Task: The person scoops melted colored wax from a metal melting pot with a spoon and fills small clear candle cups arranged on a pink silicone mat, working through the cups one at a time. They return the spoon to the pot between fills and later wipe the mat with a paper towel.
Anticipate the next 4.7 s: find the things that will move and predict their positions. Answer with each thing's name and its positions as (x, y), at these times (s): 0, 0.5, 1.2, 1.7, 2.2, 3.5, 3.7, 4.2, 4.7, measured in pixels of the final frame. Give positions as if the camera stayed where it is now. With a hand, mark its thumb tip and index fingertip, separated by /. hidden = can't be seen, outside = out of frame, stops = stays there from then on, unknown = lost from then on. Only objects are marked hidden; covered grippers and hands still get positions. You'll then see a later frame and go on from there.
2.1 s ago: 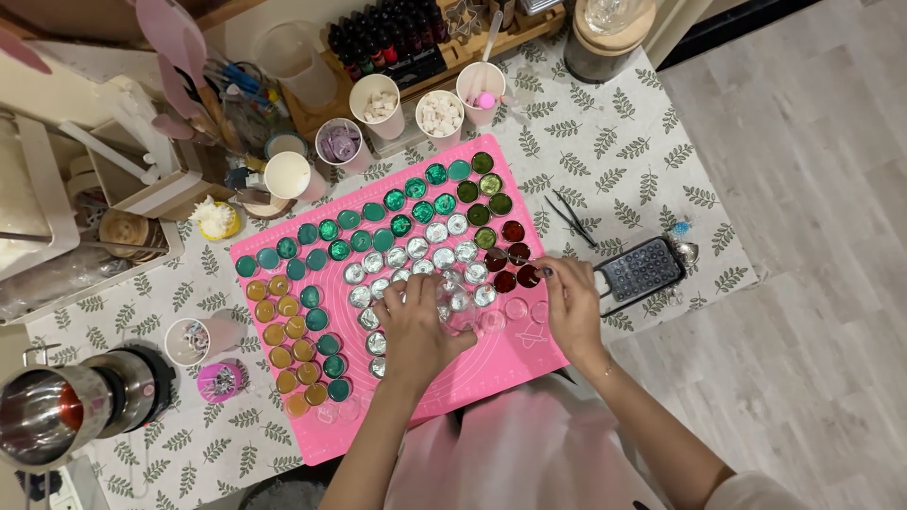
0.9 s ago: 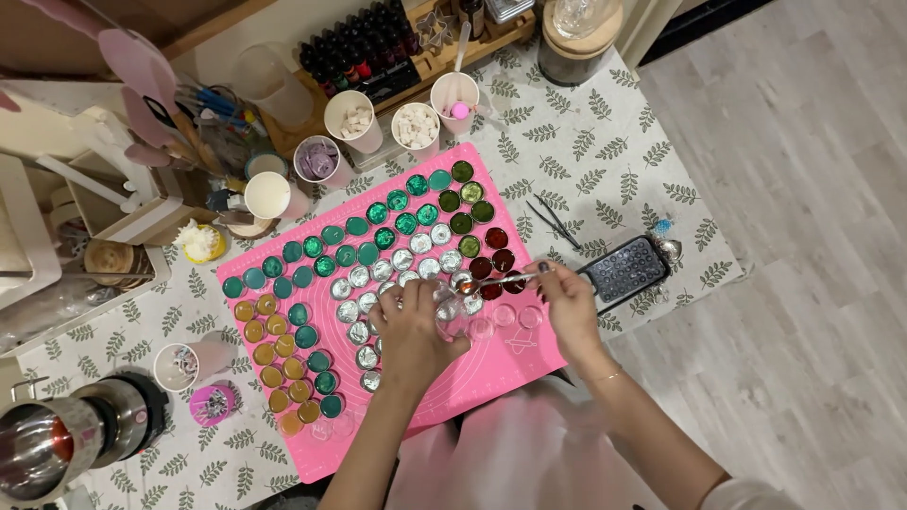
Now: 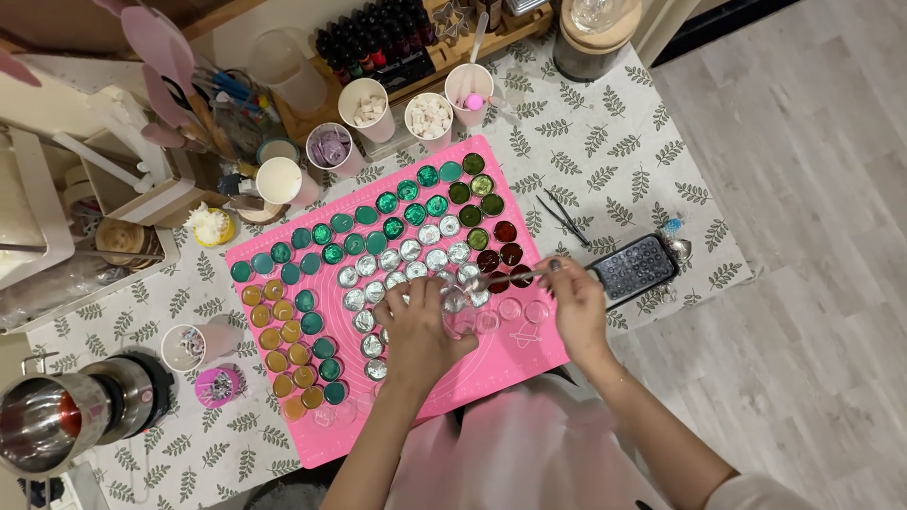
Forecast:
metal spoon: (513, 276) (492, 296) (548, 266) (541, 274) (545, 269) (494, 291) (497, 291) (539, 256) (556, 254)
clear plastic cup: (456, 307) (481, 312) (465, 311) (459, 314) (457, 315) (486, 309) (487, 301) (469, 294) (471, 296)
left hand: (470, 337)/(439, 284) (483, 340)/(470, 283) (475, 340)/(452, 284) (470, 343)/(444, 290) (468, 344)/(441, 292) (492, 339)/(479, 279) (493, 331)/(477, 269) (485, 321)/(457, 271) (486, 323)/(457, 270)
right hand: (555, 268)/(538, 270) (500, 302)/(491, 297) (593, 263)/(575, 261) (578, 273)/(562, 269) (585, 266)/(569, 266) (505, 292)/(496, 286) (515, 284)/(501, 286) (585, 252)/(568, 250) (590, 258)/(577, 251)

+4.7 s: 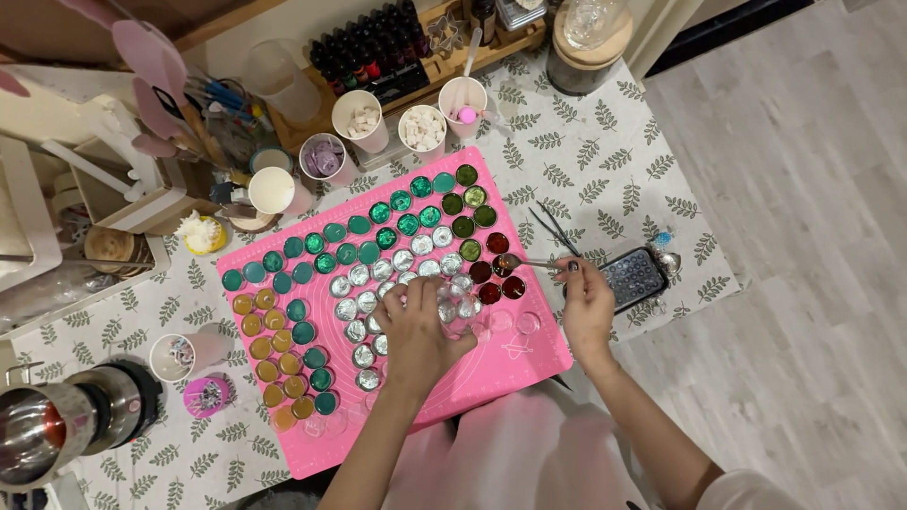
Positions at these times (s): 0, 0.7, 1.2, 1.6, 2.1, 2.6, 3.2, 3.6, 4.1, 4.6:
metal spoon: (540, 265) (515, 276) (484, 310) (501, 294) (546, 260) (546, 262) (534, 267) (514, 271) (483, 285) (283, 391)
clear plastic cup: (455, 307) (457, 308) (470, 317) (463, 314) (450, 314) (454, 329) (433, 328) (430, 337) (396, 364) (211, 477)
left hand: (471, 335)/(441, 282) (472, 339)/(441, 288) (475, 345)/(457, 288) (472, 334)/(447, 286) (464, 341)/(434, 291) (470, 355)/(446, 297) (467, 345)/(419, 296) (465, 346)/(409, 304) (441, 364)/(377, 328) (283, 454)/(213, 436)
right hand: (573, 269)/(560, 263) (558, 269)/(543, 268) (498, 308)/(485, 307) (536, 288)/(518, 289) (577, 265)/(562, 261) (594, 265)/(576, 263) (584, 264)/(564, 265) (564, 256)/(542, 261) (529, 267)/(509, 273) (320, 356)/(311, 368)

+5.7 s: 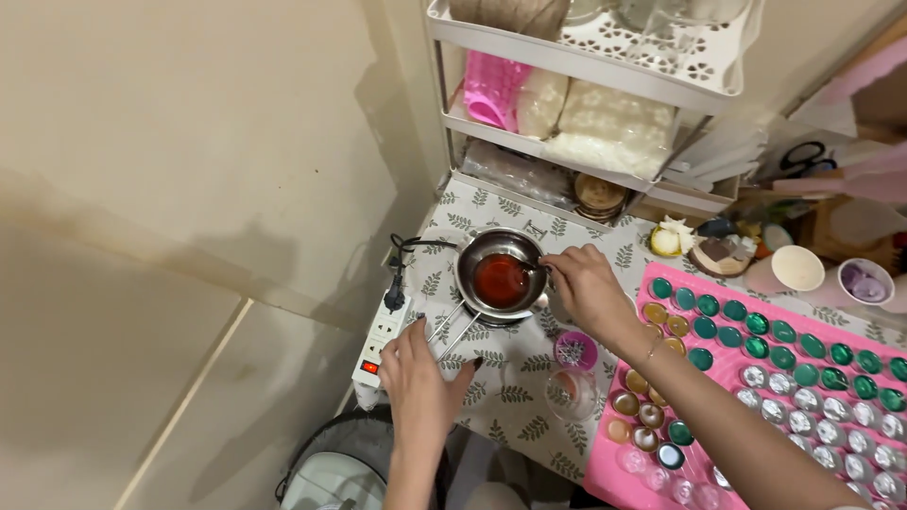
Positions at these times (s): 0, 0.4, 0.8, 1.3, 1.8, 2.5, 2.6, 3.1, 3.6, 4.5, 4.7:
metal spoon: (534, 266) (522, 260) (555, 262) (533, 266) (530, 271) (526, 261) (532, 273) (537, 277) (517, 275) (556, 332) (573, 356)
metal melting pot: (502, 272) (502, 268) (503, 271) (504, 272) (509, 277) (506, 277) (504, 277) (504, 276) (500, 279) (493, 341) (499, 363)
left hand: (469, 367)/(420, 316) (473, 352)/(450, 332) (473, 355)/(461, 340) (478, 351)/(477, 346) (480, 357)/(480, 353) (481, 360)/(480, 363) (483, 357)/(481, 364) (482, 357)/(482, 364) (487, 355)/(488, 370) (484, 447)/(483, 458) (490, 469)/(488, 482)
right hand: (553, 274)/(541, 261) (544, 266)/(533, 256) (583, 269)/(571, 258) (554, 270)/(544, 259) (561, 273)/(548, 264) (539, 266)/(533, 257) (549, 274)/(543, 267) (553, 280)/(549, 273) (553, 293)/(536, 273) (605, 344)/(599, 332) (619, 378)/(614, 366)

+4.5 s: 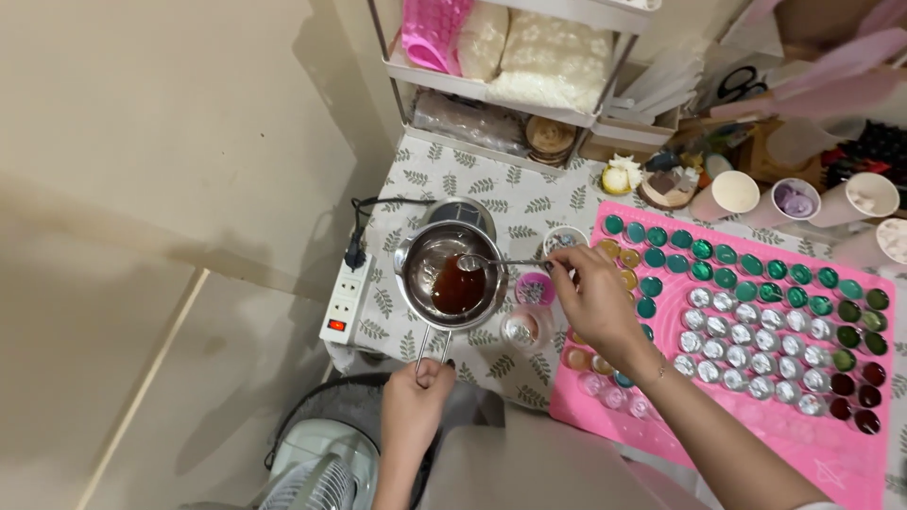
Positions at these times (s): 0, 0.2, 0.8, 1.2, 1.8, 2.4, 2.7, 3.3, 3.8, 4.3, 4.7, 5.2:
metal spoon: (510, 262) (532, 289) (586, 334) (583, 336) (589, 338) (587, 342) (587, 346) (587, 344) (581, 345) (582, 349) stops
metal melting pot: (451, 275) (456, 295) (479, 307) (484, 309) (486, 307) (496, 314) (495, 312) (494, 312) (498, 314) (503, 320) (485, 319) (490, 315)
left hand: (447, 373)/(447, 384) (453, 393)/(453, 405) (474, 399)/(467, 407) (476, 398)/(468, 408) (473, 398)/(462, 405) (469, 403)/(456, 407) (467, 403)/(456, 404) (472, 403)/(460, 404) (472, 404)/(460, 405) (475, 413)/(465, 415) (463, 410)/(453, 412) (470, 407)/(460, 411)
right hand: (554, 269)/(550, 260) (572, 303)/(569, 294) (617, 350)/(608, 352) (613, 352)/(603, 351) (618, 355)/(609, 353) (615, 358)/(606, 354) (614, 360)/(606, 354) (612, 359)/(603, 356) stops

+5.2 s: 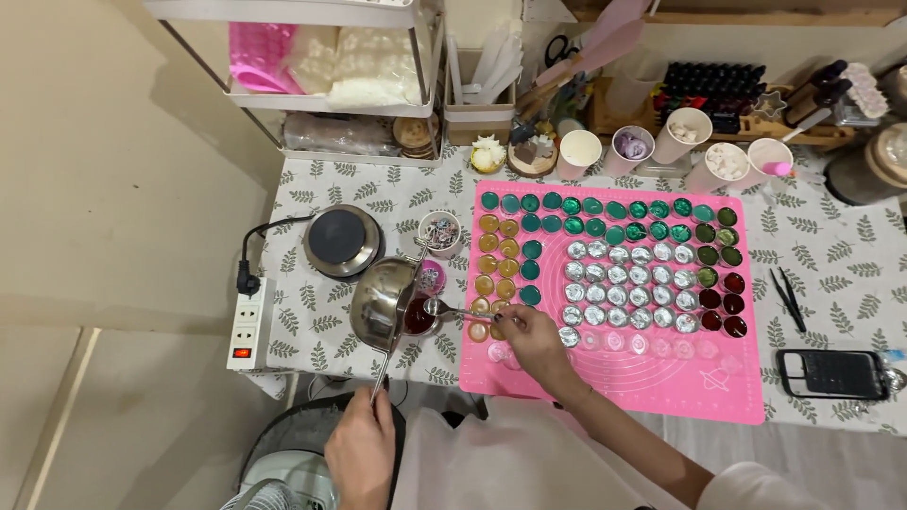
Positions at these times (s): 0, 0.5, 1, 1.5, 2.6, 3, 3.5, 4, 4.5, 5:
metal spoon: (469, 313) (463, 308) (456, 310) (433, 313) (439, 302) stops
metal melting pot: (385, 302) (381, 299) (376, 297) (337, 308) (369, 274) (406, 283) (494, 236) (530, 271) (473, 265) (440, 250)
white paper cup: (629, 149) (629, 149) (629, 149) (629, 149) (644, 163) (626, 167) (681, 212) (554, 266) (493, 236) (467, 217)
left hand: (380, 393)/(374, 400) (374, 390)/(367, 399) (372, 389)/(367, 397) (364, 395)/(368, 408) (401, 377)/(402, 386) (434, 392)/(438, 396) (501, 342)/(506, 354) (532, 364)/(527, 374) (483, 360)/(482, 377) (460, 340)/(461, 368)
right hand: (502, 317)/(499, 319) (496, 313)/(493, 318) (492, 315)/(489, 318) (455, 314)/(459, 311) (634, 182)/(666, 164) (605, 182)/(652, 147) (674, 226)/(706, 160) (576, 303)/(536, 235) (520, 260)/(478, 214) (482, 262)/(472, 194)

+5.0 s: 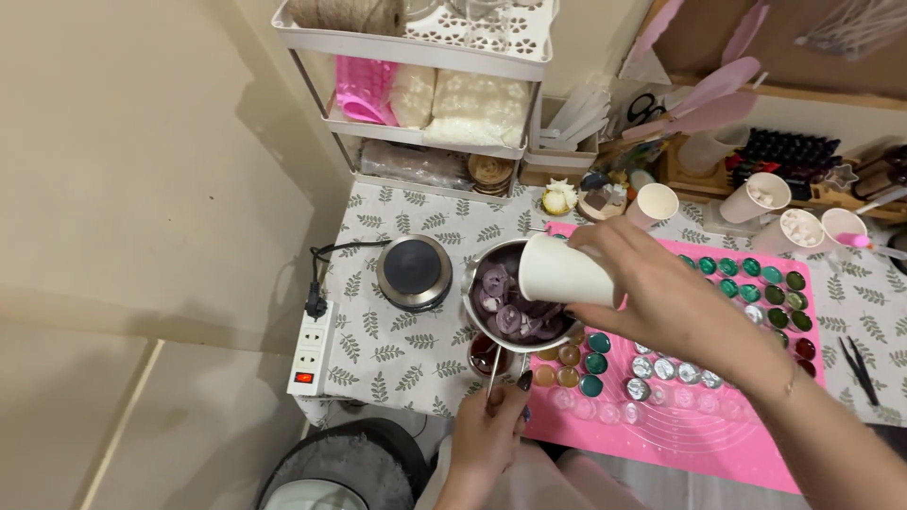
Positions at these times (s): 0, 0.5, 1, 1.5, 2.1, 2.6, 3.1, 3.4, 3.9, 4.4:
metal melting pot: (522, 297) (463, 278) (410, 263) (412, 257) (412, 268) stops
white paper cup: (567, 272) (561, 236) (549, 261) (577, 271) (597, 272) (543, 322) (562, 306) (667, 222) (659, 203) (650, 199)
left hand: (521, 389)/(519, 418) (479, 366)/(485, 386) (425, 335)/(431, 347) (424, 331)/(428, 339) (420, 339)/(395, 327) (538, 373)/(500, 311) (590, 337)/(552, 288) (689, 249)/(650, 207) (653, 264)/(611, 222) (659, 273)/(639, 225)
right hand: (576, 318)/(572, 250) (560, 284)/(577, 209) (532, 297)/(553, 236) (547, 305)/(578, 244) (577, 307)/(614, 254) (529, 358)/(567, 290) (673, 307)/(677, 288) (684, 347)/(682, 332) (706, 276)/(716, 250) (662, 226)/(675, 180)

